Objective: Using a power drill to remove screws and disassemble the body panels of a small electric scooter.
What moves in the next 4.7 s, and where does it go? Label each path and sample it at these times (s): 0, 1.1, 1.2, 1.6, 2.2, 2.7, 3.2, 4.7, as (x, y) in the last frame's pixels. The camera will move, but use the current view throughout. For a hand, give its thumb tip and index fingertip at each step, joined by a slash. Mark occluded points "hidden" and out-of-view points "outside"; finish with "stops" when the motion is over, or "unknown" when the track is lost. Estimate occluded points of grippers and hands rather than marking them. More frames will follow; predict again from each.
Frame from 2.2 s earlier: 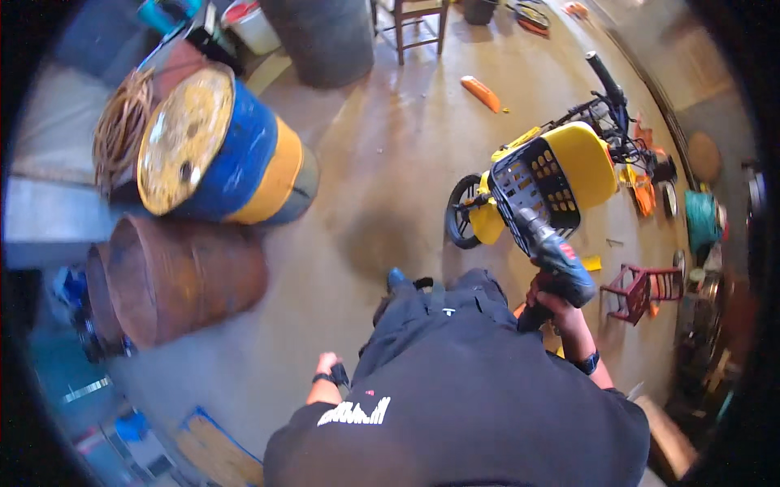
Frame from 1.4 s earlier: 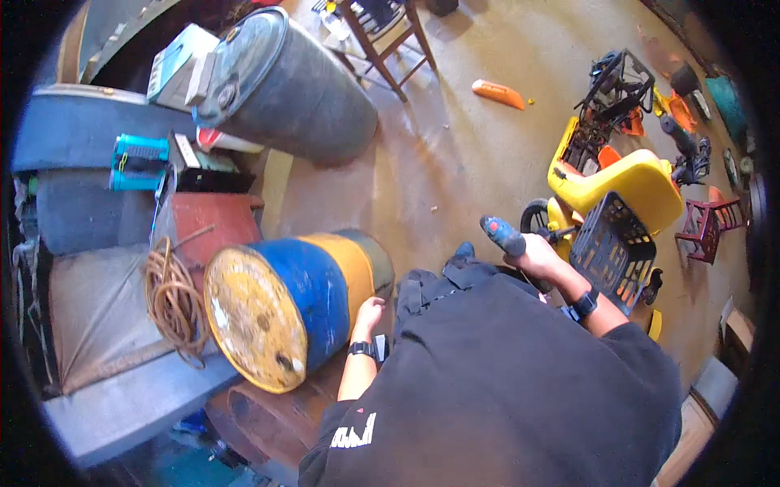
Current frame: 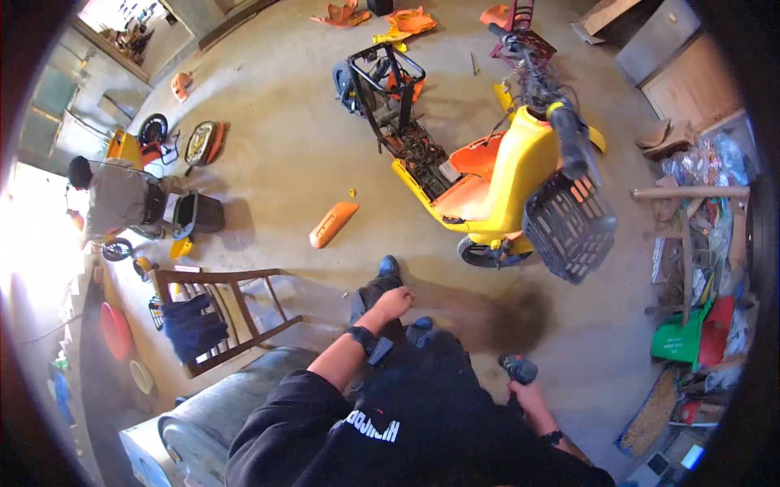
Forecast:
blue cordless power drill: (519, 371) (482, 274) (483, 271) (475, 265) (460, 248) (459, 236) stops
yellow and orange electric scooter: (481, 183) (481, 183) (481, 183) (471, 221) (458, 249) stops
left hand: (408, 296)/(409, 298) (446, 220)/(456, 221) (442, 221)/(451, 220) (432, 243)/(441, 241) (432, 250)/(443, 248) (435, 258)/(445, 254) (434, 260)/(444, 258) (431, 259)/(443, 260)
right hand: (511, 384)/(512, 382) (475, 278)/(477, 276) (476, 275)/(476, 274) (469, 269)/(464, 265) (454, 246)/(450, 240) (453, 250)/(449, 241) (459, 245)/(446, 239) (458, 245)/(445, 239)

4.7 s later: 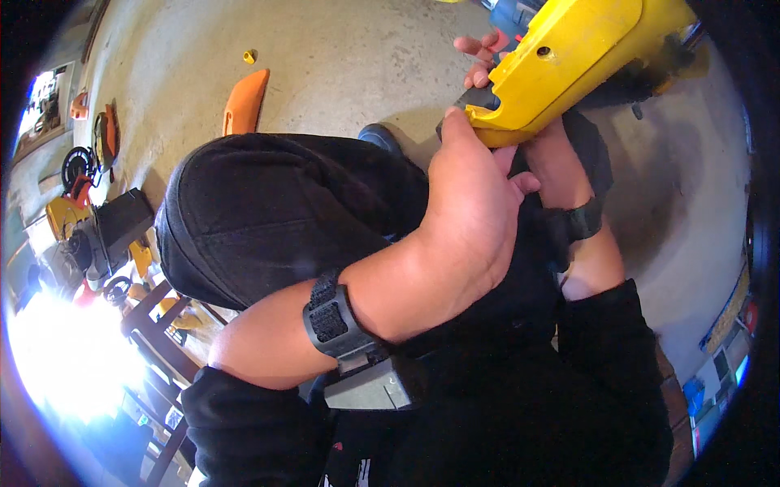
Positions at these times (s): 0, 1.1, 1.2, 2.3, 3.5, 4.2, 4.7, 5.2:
blue cordless power drill: (514, 18) (515, 15) (515, 15) (519, 17) (521, 21) (510, 17) (539, 58) (553, 63)
yellow and orange electric scooter: (585, 43) (580, 35) (579, 35) (587, 16) outside outside hidden hidden
left hand: (459, 107)/(510, 100) (459, 99)/(510, 94) (459, 99)/(510, 94) (468, 101)/(505, 89) (471, 103)/(510, 88) (441, 83)/(471, 76) (441, 79)/(467, 78) (429, 12)/(431, 18)
right hand: (536, 45)/(485, 33) (543, 59)/(490, 36) (543, 60)/(490, 37) (544, 58)/(506, 40) (545, 60)/(513, 49) (529, 57)/(491, 41) (531, 59)/(504, 49) (527, 49)/(502, 48)

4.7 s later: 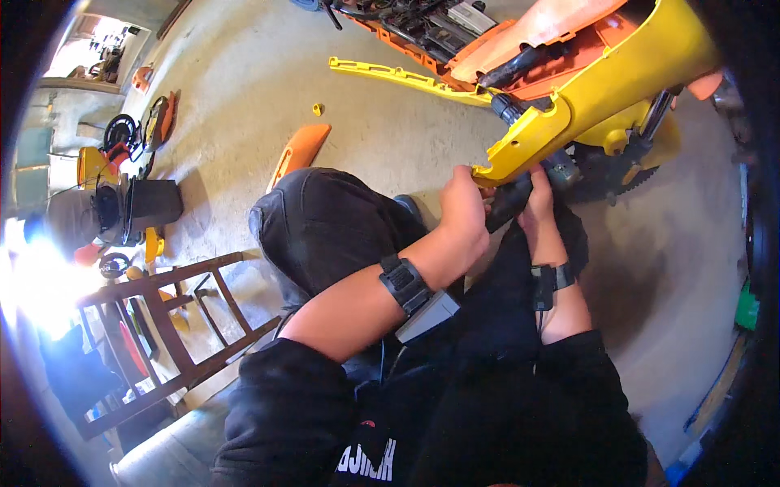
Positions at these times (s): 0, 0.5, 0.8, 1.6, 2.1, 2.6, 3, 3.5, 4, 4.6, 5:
blue cordless power drill: (536, 158) (545, 162) (540, 165) (541, 162) (539, 191) (553, 227) (559, 245) hidden hidden hidden hidden
long yellow side trim panel: (408, 80) (408, 80) (399, 69) (399, 133) (374, 15) (294, 10) (221, 73) hidden hidden hidden hidden
yellow and orange electric scooter: (561, 61) (545, 19) stops
left hand: (464, 166)/(481, 168) (466, 115)/(467, 119) (478, 89)/(468, 82) (435, 88)/(429, 94) (342, 13)/(352, 18) (368, 46)/(383, 52) (358, 103)/(371, 111) unknown
right hand: (530, 158)/(513, 150) (527, 151)/(511, 149) (526, 154)/(514, 151) (528, 155)/(509, 145) (526, 195)/(518, 190) (542, 239)/(529, 234) (558, 240)/(526, 266) unknown

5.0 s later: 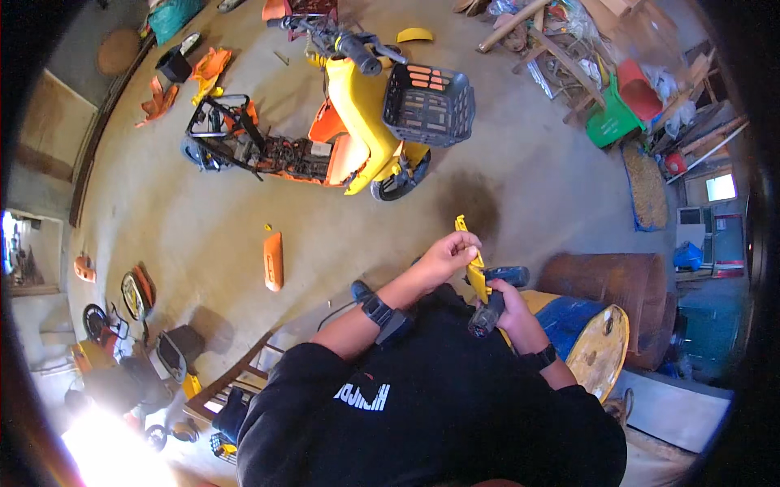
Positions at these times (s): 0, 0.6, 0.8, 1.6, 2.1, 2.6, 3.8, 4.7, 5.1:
blue cordless power drill: (500, 287) (543, 225) (566, 194) (574, 128) (515, 46) (501, 23) (430, 19) (462, 26) (445, 22)
long yellow side trim panel: (473, 262) (541, 196) (564, 167) (558, 103) (498, 37) (480, 14) (413, 10) (331, 67) (329, 68)
left hand: (475, 251)/(480, 245) (522, 207)/(526, 201) (542, 180)/(549, 172) (448, 70)/(450, 70) (408, 54)/(411, 53) (392, 45)/(393, 46) (426, 16)/(428, 20) (338, 89)/(337, 92) (366, 95)/(366, 99)
right hand: (491, 282)/(484, 281) (534, 222)/(529, 222) (561, 193)/(551, 194) (568, 132)/(567, 140) (516, 51)/(513, 54) (504, 26)/(501, 28) (432, 21)/(433, 25) (459, 27)/(461, 34) (446, 23)/(446, 27)

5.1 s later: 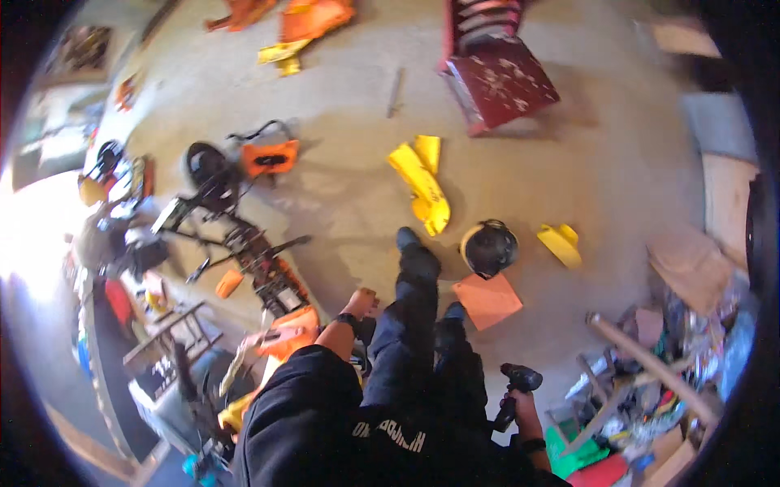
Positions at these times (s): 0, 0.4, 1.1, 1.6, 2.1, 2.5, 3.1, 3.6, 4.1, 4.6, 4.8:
blue cordless power drill: (519, 381) (535, 365) (521, 325) hidden hidden hidden (412, 260) (438, 284) (437, 279) (391, 203) (376, 179)
yellow and orange electric scooter: (278, 323) (278, 323) (256, 329) (267, 320) (268, 328) (262, 348) (273, 346) (276, 347) (271, 347) (275, 340) (276, 336)
left hand: (373, 299)/(371, 300) (349, 395)/(353, 392) (336, 426)/(323, 424) (359, 430)/(349, 421) (350, 434)/(344, 425) (281, 427)/(265, 424) (282, 409)/(265, 403) (284, 409)/(266, 404) (278, 415)/(266, 409) (193, 360)/(177, 364) (190, 343)/(183, 346)
right hand: (509, 391)/(509, 384) (524, 371)/(523, 376) (516, 340)/(523, 335) (484, 381)/(493, 377) (462, 374)/(474, 368) (453, 332)/(466, 324) (425, 278)/(436, 268) (452, 304)/(460, 296) (452, 299)/(460, 292) (448, 283)/(457, 275) (441, 272)/(451, 264)

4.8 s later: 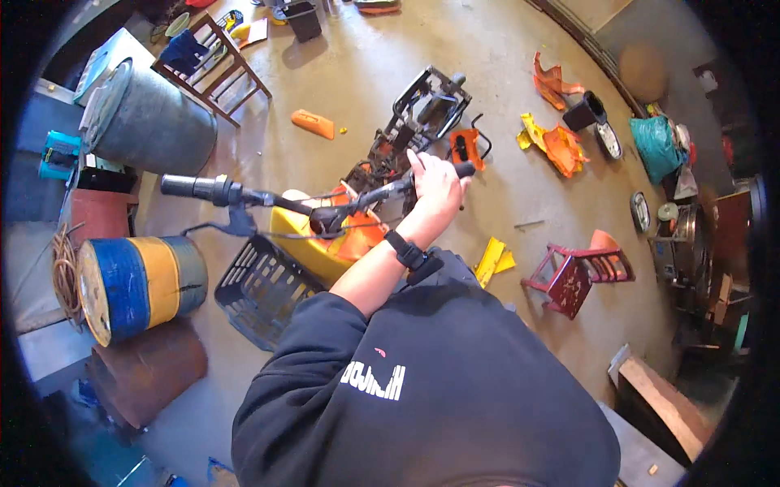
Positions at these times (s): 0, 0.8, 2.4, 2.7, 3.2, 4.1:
blue cordless power drill: (522, 258) (546, 196) (526, 195) (525, 185) (529, 174) (560, 271)
left hand: (462, 183)/(439, 165) (460, 221)/(451, 224) (398, 349)/(370, 362) (403, 335)/(382, 353) (417, 321)/(391, 329) (475, 365)/(505, 347)
right hand: (521, 318)/(522, 319) (546, 205)/(544, 206) (533, 205)/(534, 206) (529, 197)/(531, 195) (543, 187)/(544, 186) (549, 270)/(526, 276)

